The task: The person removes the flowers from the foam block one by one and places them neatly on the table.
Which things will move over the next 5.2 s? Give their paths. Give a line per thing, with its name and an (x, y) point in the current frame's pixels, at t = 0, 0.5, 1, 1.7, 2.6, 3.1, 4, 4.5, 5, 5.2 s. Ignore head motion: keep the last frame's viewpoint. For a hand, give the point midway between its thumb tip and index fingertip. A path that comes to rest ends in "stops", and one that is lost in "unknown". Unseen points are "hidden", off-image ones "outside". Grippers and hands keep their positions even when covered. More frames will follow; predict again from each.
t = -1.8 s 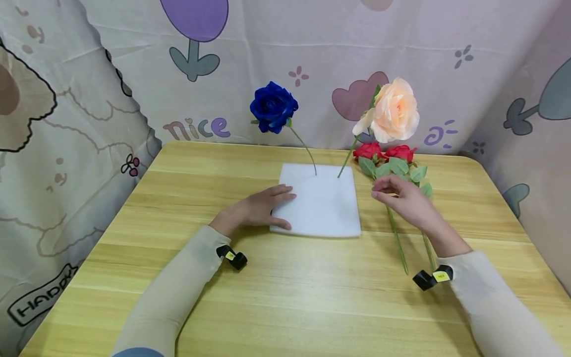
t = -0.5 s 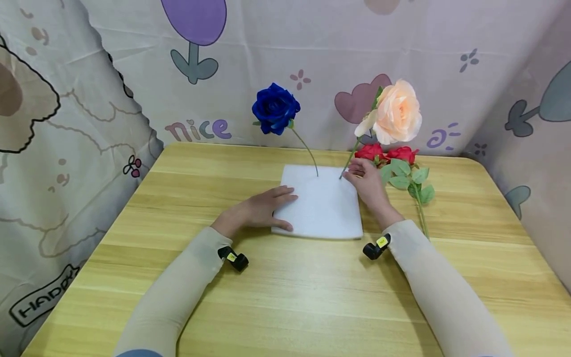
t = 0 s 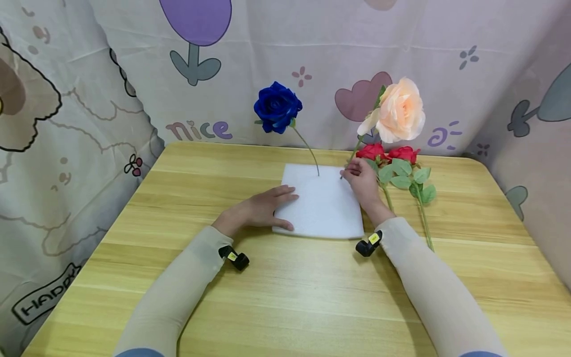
peach artificial rose: (395, 115) (396, 114) (399, 116) (396, 100) (408, 92) (410, 91) (396, 79) (422, 63) (416, 81) (428, 81)
right hand: (340, 166) (336, 171) (337, 172) (339, 171) (341, 167) (342, 168) (360, 169) (379, 168) (398, 185) (407, 189)

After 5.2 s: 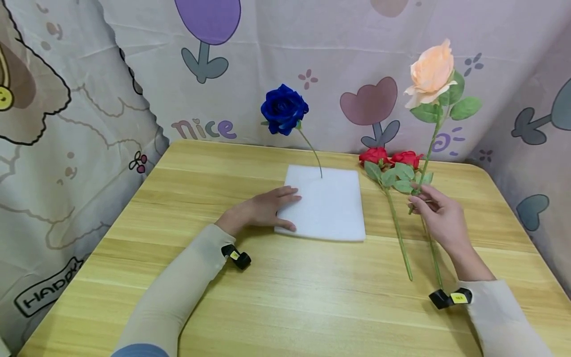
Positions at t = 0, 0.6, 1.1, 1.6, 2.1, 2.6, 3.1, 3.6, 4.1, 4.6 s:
peach artificial rose: (434, 86) (453, 99) (465, 108) (464, 125) (446, 144) (443, 156) (433, 169) stops
right hand: (410, 193) (436, 208) (453, 218) (466, 228) (464, 236) (468, 242) (466, 248) (469, 246) (468, 249) (474, 248)

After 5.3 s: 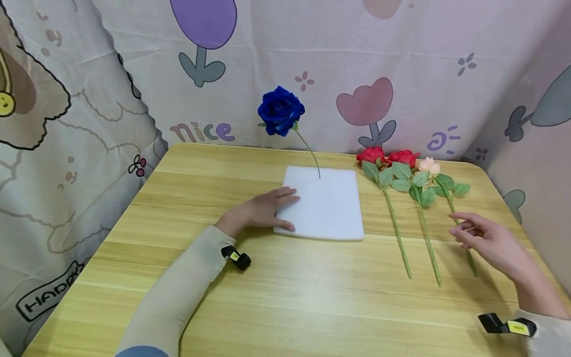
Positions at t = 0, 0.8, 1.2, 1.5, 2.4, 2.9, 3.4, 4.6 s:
right hand: (449, 223) (394, 202) (368, 194) (358, 190) (333, 175) (323, 169) (316, 166) (312, 171)

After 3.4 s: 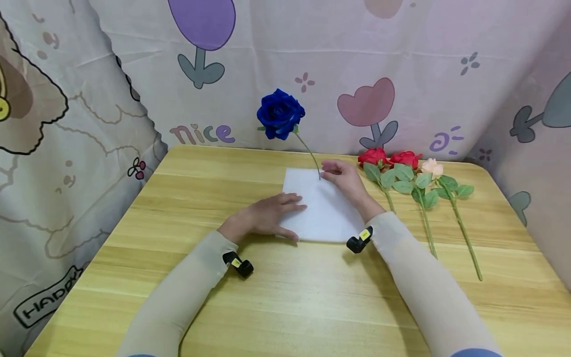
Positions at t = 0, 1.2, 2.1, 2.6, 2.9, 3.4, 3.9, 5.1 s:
blue artificial rose: (282, 116) (284, 117) (297, 115) (311, 110) (318, 109) (361, 99) (353, 79) (328, 50)
right hand: (317, 168) (313, 173) (313, 171) (314, 170) (315, 168) (317, 167) (319, 166) (349, 170)

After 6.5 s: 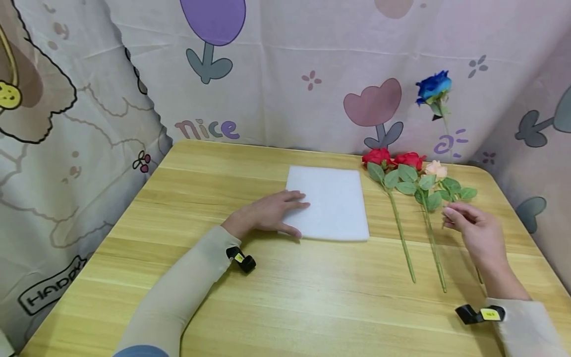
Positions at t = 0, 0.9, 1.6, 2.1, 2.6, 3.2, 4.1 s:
blue artificial rose: (435, 92) (466, 136) (460, 159) hidden hidden (456, 167) (456, 166)
right hand: (442, 209) (495, 241) (503, 252) unknown

